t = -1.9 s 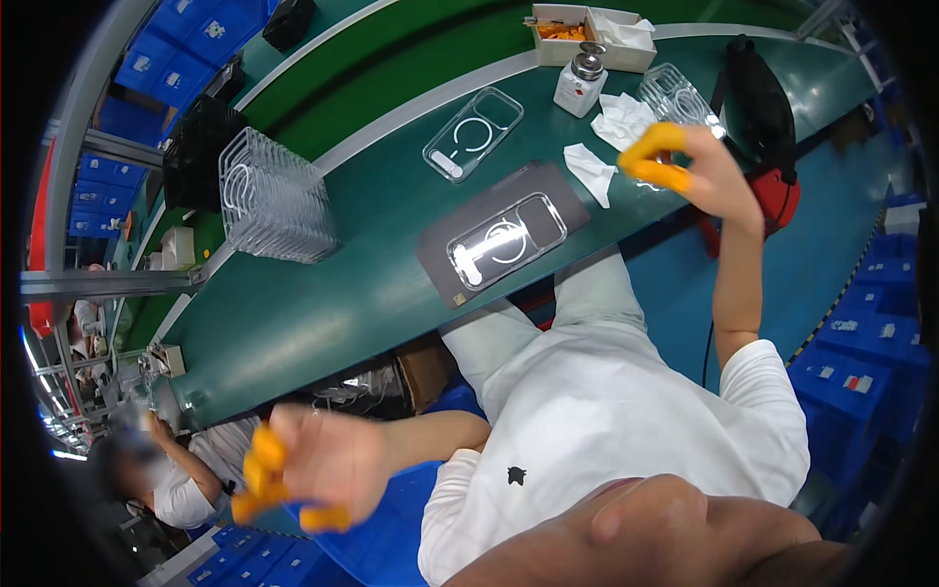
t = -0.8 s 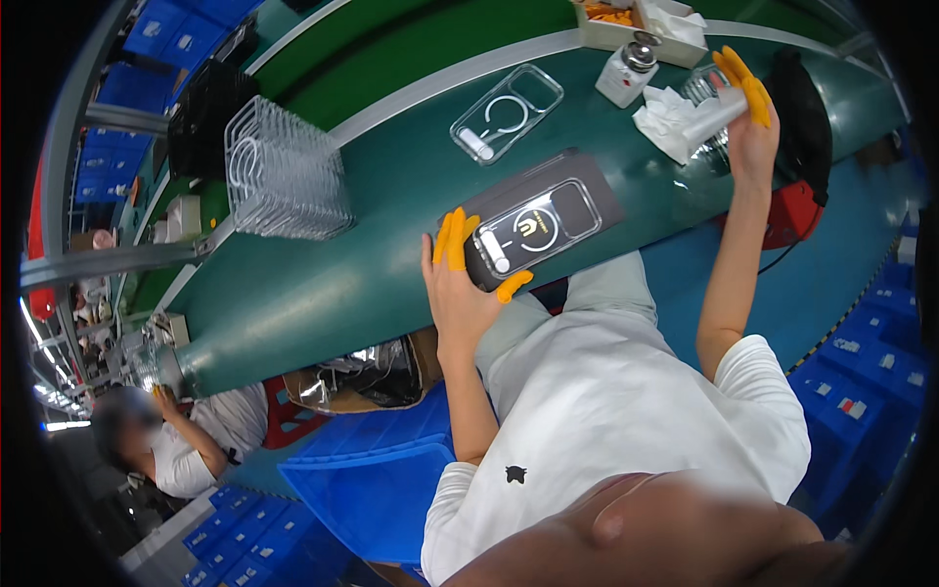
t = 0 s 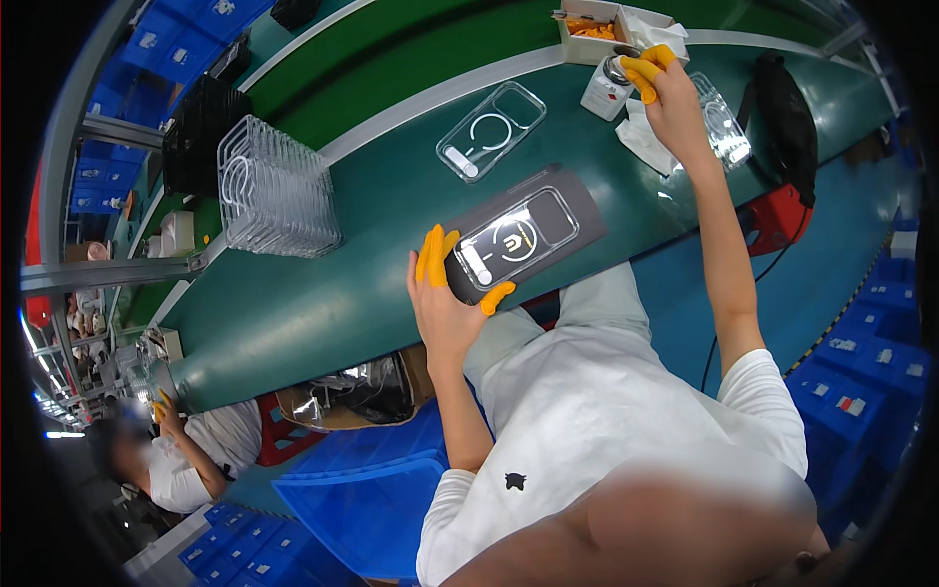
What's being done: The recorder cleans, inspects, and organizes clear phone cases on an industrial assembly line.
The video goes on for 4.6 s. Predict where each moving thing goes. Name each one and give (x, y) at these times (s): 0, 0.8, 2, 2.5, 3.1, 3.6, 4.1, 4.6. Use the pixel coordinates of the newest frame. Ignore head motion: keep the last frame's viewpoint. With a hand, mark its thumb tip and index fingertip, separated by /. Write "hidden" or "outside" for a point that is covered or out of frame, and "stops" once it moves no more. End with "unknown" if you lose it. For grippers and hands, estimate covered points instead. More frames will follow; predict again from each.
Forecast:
small white cleaning wipe: (631, 66) (637, 63) (540, 246) (494, 268) (529, 211) (536, 215) (550, 225) (535, 252)
right hand: (642, 86)/(638, 67) (657, 82)/(650, 63) (569, 239)/(551, 240) (534, 258)/(515, 261) (566, 215)/(551, 208) (569, 217)/(548, 212) (577, 221)/(561, 218) (566, 239)/(550, 237)

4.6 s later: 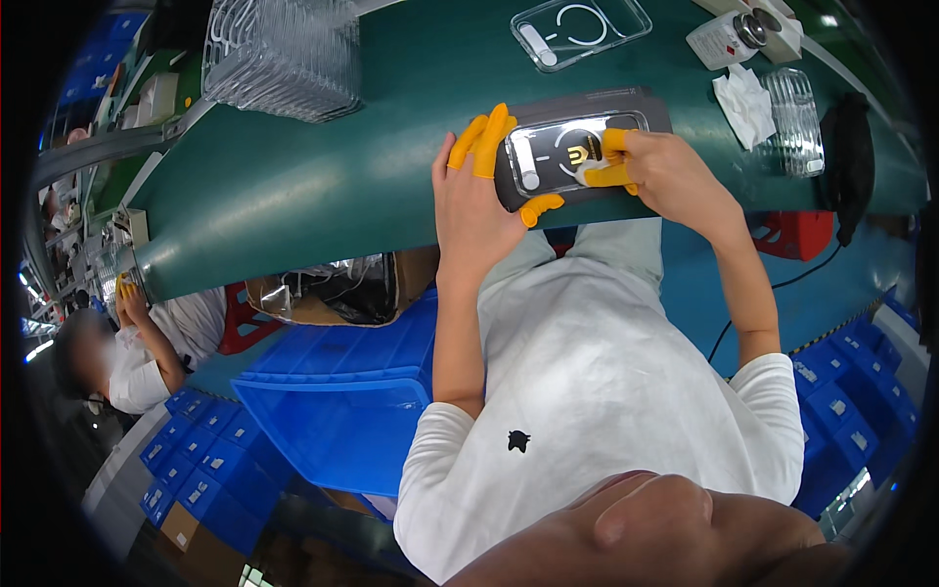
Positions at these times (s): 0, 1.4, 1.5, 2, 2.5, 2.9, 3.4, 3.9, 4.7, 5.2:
small white cleaning wipe: (585, 173) (521, 145) (519, 140) (606, 121) (708, 123) (685, 121) (596, 168) (594, 171) (583, 171) (580, 168)
left hand: (558, 198)/(507, 114) (556, 197)/(511, 116) (555, 196)/(512, 117) (556, 201)/(508, 114) (553, 204)/(509, 122) (569, 205)/(549, 111) stops
right hand: (626, 171)/(609, 163) (565, 152)/(554, 145) (559, 151)/(542, 140) (645, 142)/(627, 126) (706, 143)/(704, 98) (692, 149)/(688, 99) (630, 185)/(609, 171) (631, 195)/(605, 176) (626, 192)/(604, 175) (626, 189)/(612, 176)

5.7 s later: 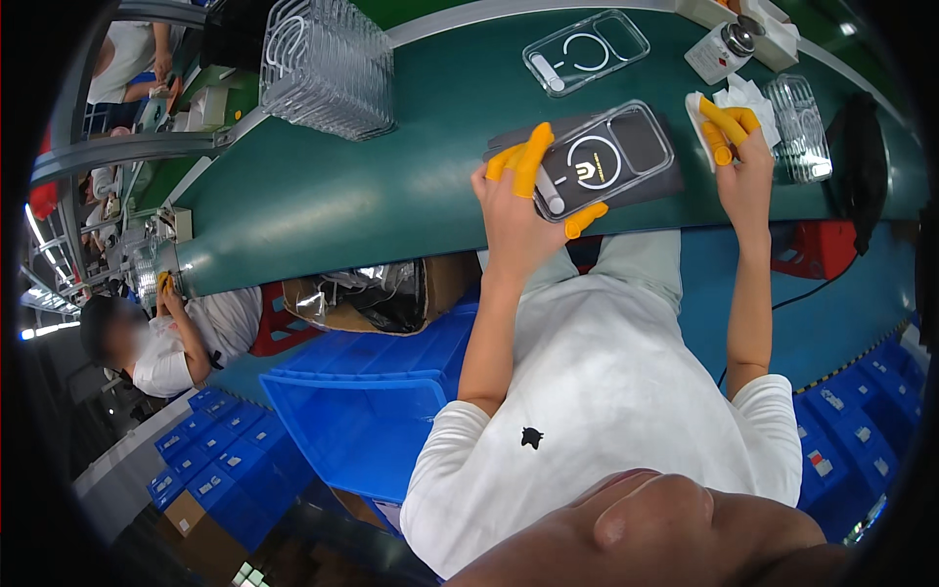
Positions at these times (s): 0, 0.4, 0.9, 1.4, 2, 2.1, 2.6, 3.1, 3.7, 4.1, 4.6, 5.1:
clear phone case with white ring: (600, 158) (551, 131) (558, 134) (545, 136) (544, 138) (544, 138) (548, 140) (658, 195) (611, 186) (599, 186) (590, 157) (590, 157)
small white cleaning wipe: (700, 125) (676, 104) (676, 104) (676, 104) (676, 104) (676, 104) (676, 104) (676, 104) (676, 104) (676, 104) (676, 104) (670, 97)
left hand: (601, 208)/(545, 128) (493, 166)/(577, 133) (503, 169)/(570, 133) (497, 180)/(561, 137) (503, 180)/(559, 136) (501, 181)/(556, 136) (518, 178)/(562, 141) (597, 194)/(651, 193) (511, 183)/(616, 184) (487, 189)/(563, 189) (575, 228)/(507, 142) (572, 220)/(524, 150)
right hand: (716, 147)/(708, 120) (611, 228)/(611, 192) (605, 234)/(607, 209) (596, 235)/(603, 203) (593, 236)/(602, 203) (593, 235)/(600, 202) (601, 213)/(607, 197) (806, 156)/(814, 136) (749, 202)/(762, 175) (663, 152)/(655, 129) (674, 134)/(682, 128) (682, 101)/(681, 83)

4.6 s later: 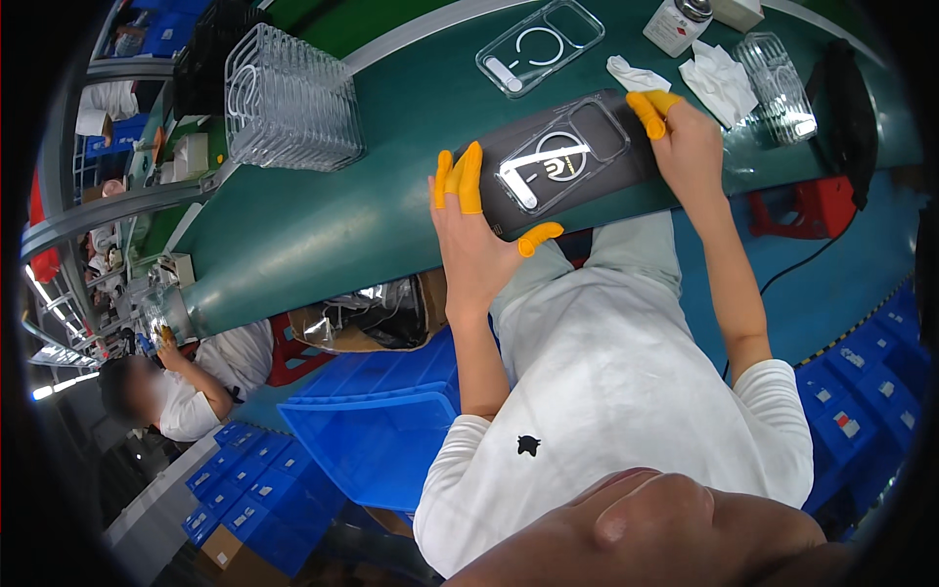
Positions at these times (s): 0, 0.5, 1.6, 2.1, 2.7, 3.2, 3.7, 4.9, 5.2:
small white cleaning wipe: (637, 76) (636, 79) (699, 6) (704, 7) (534, 179) (531, 157) (516, 149) (499, 145) (553, 111)
left hand: (557, 227)/(475, 151) (554, 219)/(495, 155) (553, 208)/(481, 145) (552, 212)/(481, 145) (547, 208)/(486, 147) (548, 209)/(482, 144) (549, 207)/(483, 142) (553, 196)/(484, 135) (555, 200)/(484, 133)
right hand: (648, 117)/(656, 108) (653, 81)/(649, 62) (718, 16)/(718, 6) (730, 25)/(725, 9) (582, 211)/(556, 188) (577, 197)/(565, 182) (564, 190)/(554, 178) (549, 167)/(531, 152) (581, 141)/(586, 137)

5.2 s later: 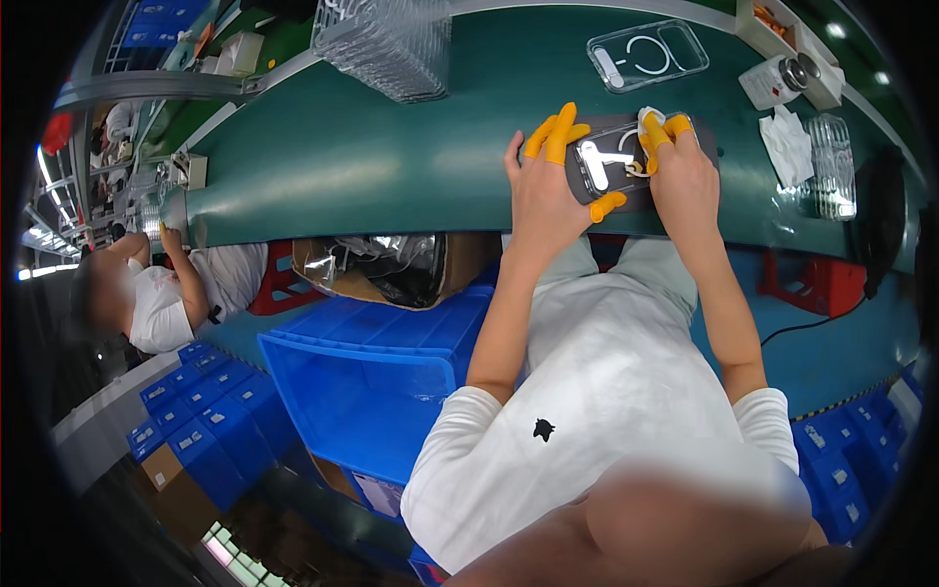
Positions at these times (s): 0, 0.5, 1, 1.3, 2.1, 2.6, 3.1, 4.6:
clear phone case with white ring: (640, 154) (640, 156) (637, 150) (646, 154) (641, 147) (645, 156) (669, 196) (683, 218)
small white cleaning wipe: (648, 117) (669, 164) (605, 182) (609, 186) (749, 151) (761, 179) (772, 188) (646, 204)
left hand: (619, 200)/(575, 115) (616, 205)/(570, 118) (607, 200)/(575, 118) (602, 196)/(590, 130) (630, 196)/(588, 114) (631, 202)/(592, 121) (635, 247)/(575, 149) (663, 267)/(628, 167)
right hand: (655, 154)/(660, 151) (681, 206)/(679, 188) (636, 220)/(612, 193) (647, 218)/(618, 194) (766, 157)/(751, 137) (777, 179)/(775, 159) (795, 168)/(776, 141) (671, 251)/(659, 211)

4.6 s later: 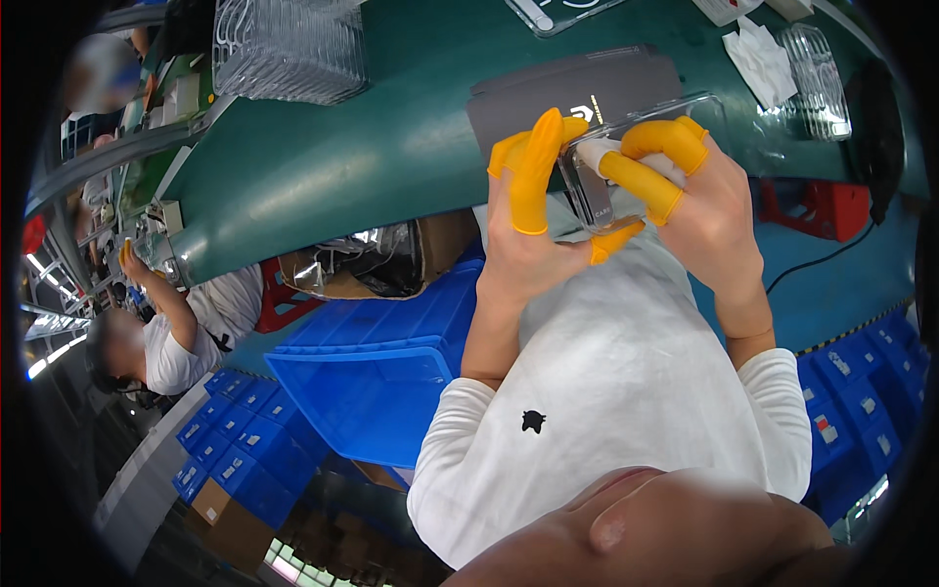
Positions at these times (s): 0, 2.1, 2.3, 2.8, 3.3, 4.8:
clear phone case with white ring: (643, 161) (605, 129) (608, 127) (610, 127) (613, 124) (579, 113)
small white cleaning wipe: (594, 153) (549, 119) (561, 159) (616, 159) (665, 169) (621, 182)
left hand: (631, 219)/(557, 116) (593, 176)/(540, 68) (586, 172)/(538, 69) (594, 181)/(539, 66) (592, 179)/(539, 68) (585, 201)/(398, 161)
right hand: (635, 201)/(609, 159) (592, 126)/(565, 115) (604, 166)/(586, 155) (656, 178)/(634, 166) (697, 193)/(697, 189) (641, 204)/(628, 189)

